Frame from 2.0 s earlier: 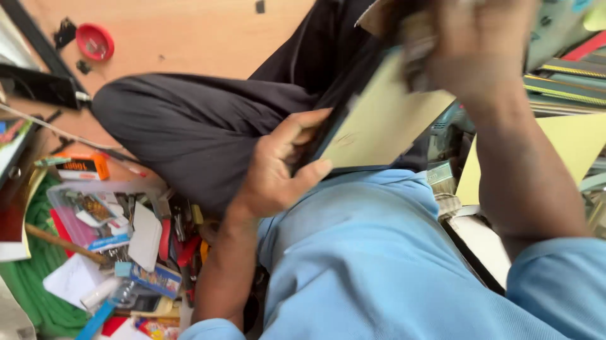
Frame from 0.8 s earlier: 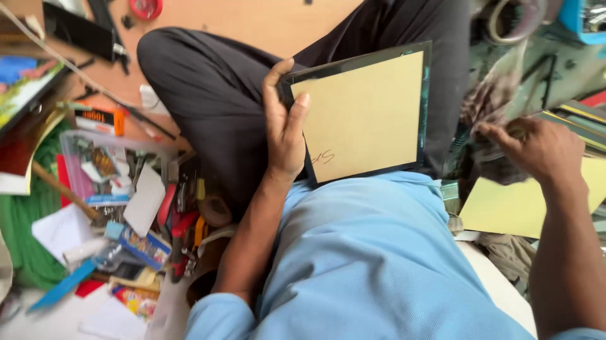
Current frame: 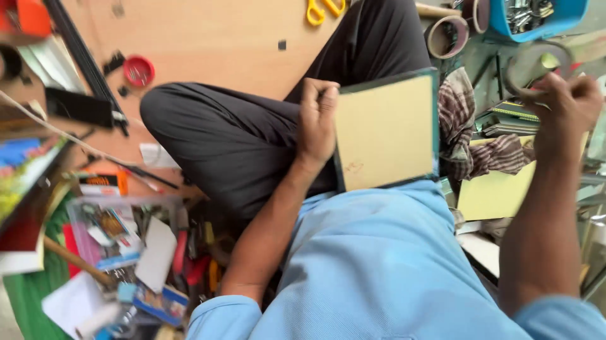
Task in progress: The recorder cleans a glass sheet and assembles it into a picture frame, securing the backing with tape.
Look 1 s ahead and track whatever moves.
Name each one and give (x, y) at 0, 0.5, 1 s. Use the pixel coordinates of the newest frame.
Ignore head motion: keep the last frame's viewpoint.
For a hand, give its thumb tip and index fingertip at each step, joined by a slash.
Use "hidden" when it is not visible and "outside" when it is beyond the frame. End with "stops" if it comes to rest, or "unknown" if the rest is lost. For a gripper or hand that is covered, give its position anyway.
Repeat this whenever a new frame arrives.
black picture frame with tan backing: (386, 130) (401, 143) (398, 128)
roll of black tape: (538, 71) (442, 102) (418, 96)
left hand: (332, 91)/(334, 93) (358, 85)/(363, 89) (346, 93)/(355, 82)
right hand: (546, 89)/(553, 90) (444, 122)/(459, 105) (420, 124)/(434, 104)

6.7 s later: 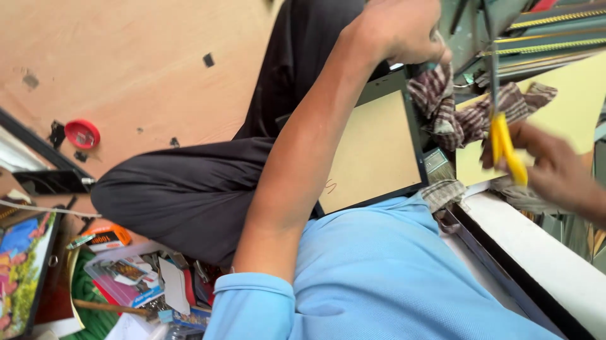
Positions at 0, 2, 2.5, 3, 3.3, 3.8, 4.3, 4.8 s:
black picture frame with tan backing: (365, 146) (367, 145) (372, 124) (362, 141) stops
roll of black tape: hidden hidden hidden (352, 136) (366, 148) (374, 147) (367, 145) (363, 151)
yellow-handled scissors: (498, 118) (443, 110) stops
right hand: (491, 166)/(490, 150) (411, 129)/(412, 91) (415, 87)/(393, 69) (365, 165)/(371, 143) (368, 181)/(394, 161) (378, 199)/(399, 169) (365, 178)/(384, 164) (360, 181)/(378, 168)

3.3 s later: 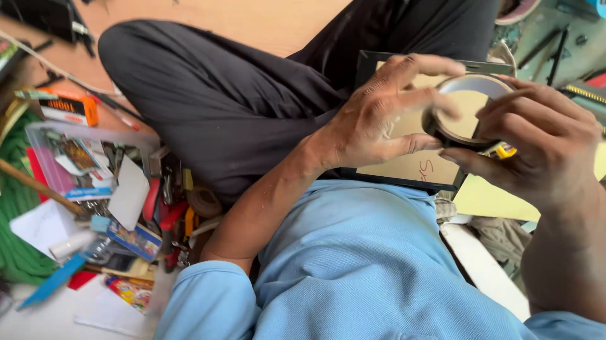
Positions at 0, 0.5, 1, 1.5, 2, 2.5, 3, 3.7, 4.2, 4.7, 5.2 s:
roll of black tape: (471, 112) (480, 115) (458, 116) (450, 120) (453, 112) (452, 116) (564, 103) (550, 97) (548, 94) (561, 91) (553, 86)
left hand: (437, 149)/(449, 122) (404, 111)/(429, 71) (402, 111)/(419, 99) (406, 109)/(401, 105) (394, 101)/(390, 97) (389, 96)/(381, 94) (355, 50)/(352, 60) (356, 48)/(352, 58) (360, 41)/(349, 26) (355, 47)/(365, 48) (358, 47)/(366, 48)
right hand: (444, 150)/(488, 137) (447, 170)/(484, 148) (419, 153)/(450, 145) (413, 154)/(440, 147) (412, 147)/(449, 146) (415, 154)/(458, 146) (535, 115)/(547, 113) (523, 99)/(530, 106) (530, 83)/(531, 94) (526, 82)/(543, 91) (528, 77)/(546, 87)

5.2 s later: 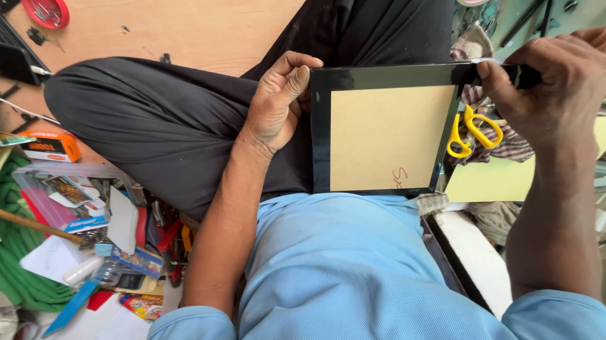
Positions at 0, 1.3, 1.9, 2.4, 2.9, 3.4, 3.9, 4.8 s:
roll of black tape: (530, 76) hidden (495, 54) (497, 51) (558, 60) (566, 48) (580, 47) (537, 9)
yellow-handled scissors: (468, 118) (468, 118) (468, 118) (470, 123) (468, 185) (464, 150) (469, 141) (478, 92)
left hand: (307, 67)/(317, 65) (325, 99)/(317, 83) (331, 80)/(320, 66) (524, 70)/(503, 51) (534, 73)/(556, 63) (543, 58)/(558, 52) (544, 54)/(571, 50) (535, 1)/(526, 9)

